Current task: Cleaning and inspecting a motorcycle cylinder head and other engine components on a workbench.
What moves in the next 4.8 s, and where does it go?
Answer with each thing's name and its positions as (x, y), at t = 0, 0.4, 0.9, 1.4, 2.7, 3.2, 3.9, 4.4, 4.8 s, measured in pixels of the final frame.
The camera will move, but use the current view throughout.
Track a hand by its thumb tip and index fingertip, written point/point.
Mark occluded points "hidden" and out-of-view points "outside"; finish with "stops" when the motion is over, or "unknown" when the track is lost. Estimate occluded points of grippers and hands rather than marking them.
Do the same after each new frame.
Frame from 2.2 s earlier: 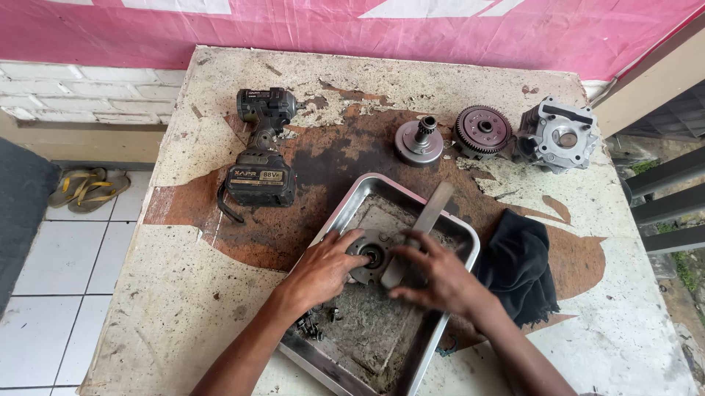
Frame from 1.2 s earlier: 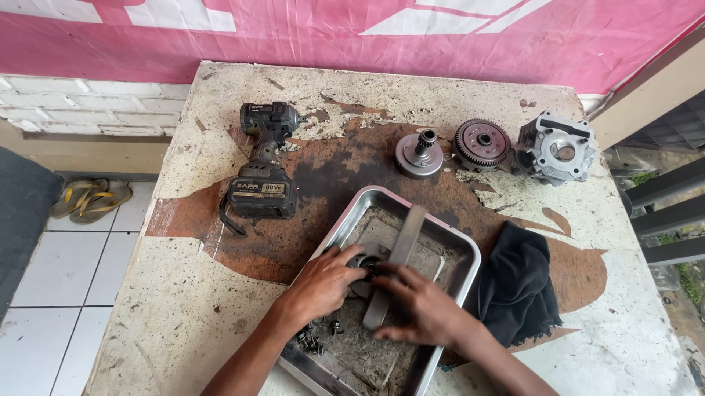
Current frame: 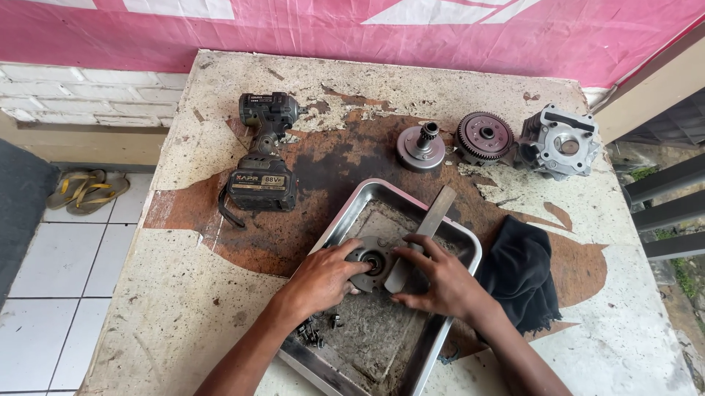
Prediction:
flat metal file: (421, 239) (421, 236) (423, 232) (426, 232) (412, 246) (412, 245) (393, 260) (389, 265) (399, 257)
right hand: (393, 302)/(394, 254) (389, 295)/(393, 247) (389, 289)/(396, 245) (395, 289)/(400, 240) (386, 304)/(384, 260) (385, 308)/(386, 264) (369, 331)/(365, 287) (368, 339)/(361, 294) (369, 324)/(368, 276)

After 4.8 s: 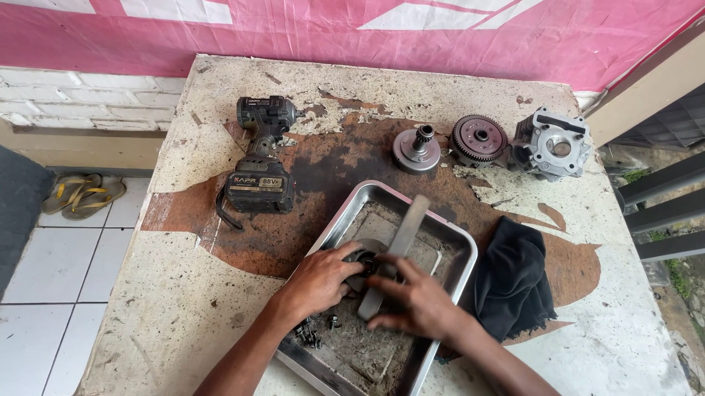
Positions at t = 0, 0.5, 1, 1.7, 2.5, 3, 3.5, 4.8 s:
flat metal file: (394, 257) (390, 261) (389, 261) (414, 235) (400, 253) (404, 250) (410, 246) (414, 239)
left hand: (340, 285)/(360, 272) (340, 284)/(361, 269) (345, 286)/(359, 272) (350, 288)/(362, 270) (353, 298)/(363, 271) (355, 297)/(364, 271) (348, 292)/(362, 272) (353, 289)/(360, 272)
right hand: (365, 324)/(364, 276) (363, 331)/(361, 285) (366, 331)/(360, 284) (383, 294)/(383, 253) (378, 320)/(372, 274) (380, 314)/(377, 267) (384, 310)/(383, 264) (385, 299)/(391, 251)

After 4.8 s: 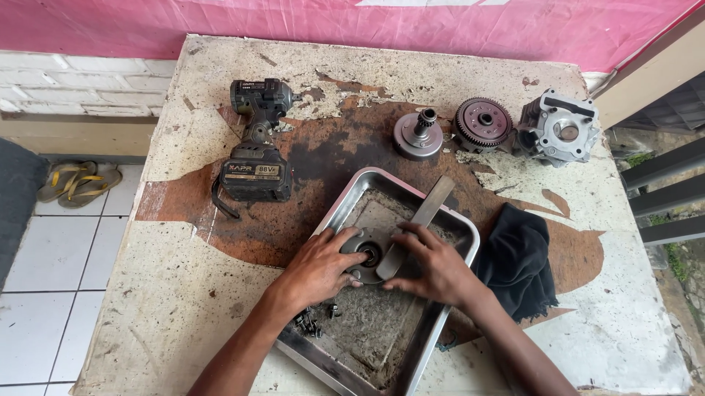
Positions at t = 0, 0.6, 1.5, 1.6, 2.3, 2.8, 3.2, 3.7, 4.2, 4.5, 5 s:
flat metal file: (415, 228) (403, 241) (408, 233) (386, 257) (411, 228) (415, 226) (414, 229) (414, 226) (417, 223) (388, 253) (393, 245)
right hand: (386, 288)/(392, 239) (376, 308)/(376, 258) (377, 297)/(381, 243) (366, 330)/(359, 275) (382, 291)/(383, 246) (384, 286)/(386, 243) (384, 291)/(387, 243) (383, 291)/(387, 243) (386, 284)/(389, 241) (362, 323)/(358, 275) (365, 312)/(364, 263)

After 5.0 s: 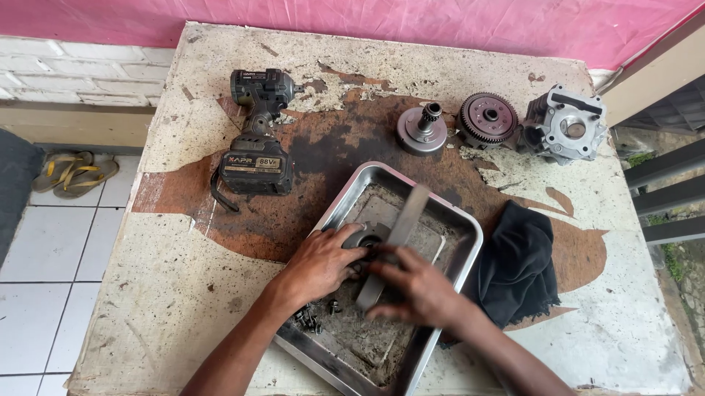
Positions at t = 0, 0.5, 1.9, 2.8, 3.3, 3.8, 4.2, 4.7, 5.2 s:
flat metal file: (394, 246) (401, 245) (451, 213) stops
black cloth: (518, 262) (518, 262) (518, 262) (453, 285) (447, 279) (448, 278) (446, 274) (439, 264) (446, 269)
left hand: (340, 272)/(366, 252) (344, 270)/(365, 255) (352, 277)/(372, 257) (360, 278)/(367, 264) (349, 275)/(367, 256) stops
right hand: (365, 313)/(365, 263) (382, 311)/(375, 262) (462, 274)/(484, 234) (418, 248)/(413, 241) (406, 281)/(389, 257) (418, 283)/(390, 258) (412, 255)/(404, 246) (403, 249)/(383, 233) (402, 265)/(388, 250)

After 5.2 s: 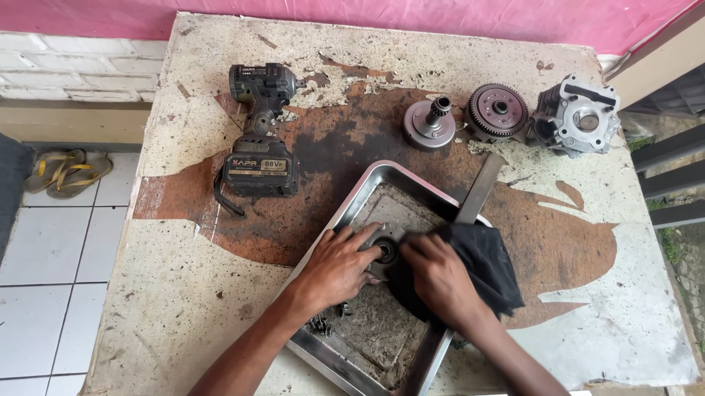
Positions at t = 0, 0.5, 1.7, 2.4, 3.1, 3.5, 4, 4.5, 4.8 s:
round metal clutch cover: (382, 251) (381, 252) (396, 252) (405, 288) (413, 267) (390, 261) (387, 264) (390, 269) (394, 269)
black cloth: (463, 271) (455, 263) (469, 286) (440, 344) (432, 326) (441, 316) (445, 309) (439, 319) (452, 318)
left hand: (365, 275)/(374, 256) (368, 276)/(377, 260) (366, 272)/(379, 234) (375, 260)/(415, 254) (400, 323)/(411, 243) (389, 269)/(375, 236) (384, 269)/(374, 246) (390, 277)/(376, 248) (391, 274)/(379, 252)
right hand: (415, 267)/(401, 251) (405, 237)/(393, 228) (424, 258)/(429, 248) (442, 300)/(451, 290) (450, 282)/(457, 269) (423, 308)/(435, 297) (402, 313)/(391, 285) (423, 278)/(420, 261) (416, 305)/(408, 285)

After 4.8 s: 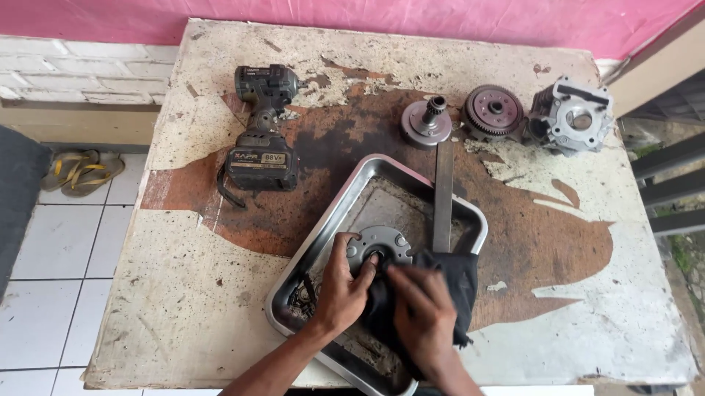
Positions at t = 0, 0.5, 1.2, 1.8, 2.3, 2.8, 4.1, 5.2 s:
round metal clutch cover: (379, 255) (369, 252) (360, 247) (375, 264) (385, 274) (385, 275) (372, 263) (357, 257)
black cloth: (430, 297) (427, 301) (425, 287) (420, 281) (425, 291) (419, 288) (420, 292) (426, 295)
left hand: (376, 260)/(364, 239) (369, 255)/(355, 233) (358, 252)/(342, 231) (376, 272)/(366, 245) (386, 277)/(377, 255) (379, 287)/(373, 256) (371, 274)/(358, 246) (358, 262)/(342, 237)
right hand: (399, 289)/(390, 269) (403, 324)/(393, 310) (375, 295)/(369, 278) (398, 261)/(390, 243) (408, 283)/(404, 263) (411, 268)/(407, 253) (393, 271)/(385, 258) (385, 275)/(384, 255)

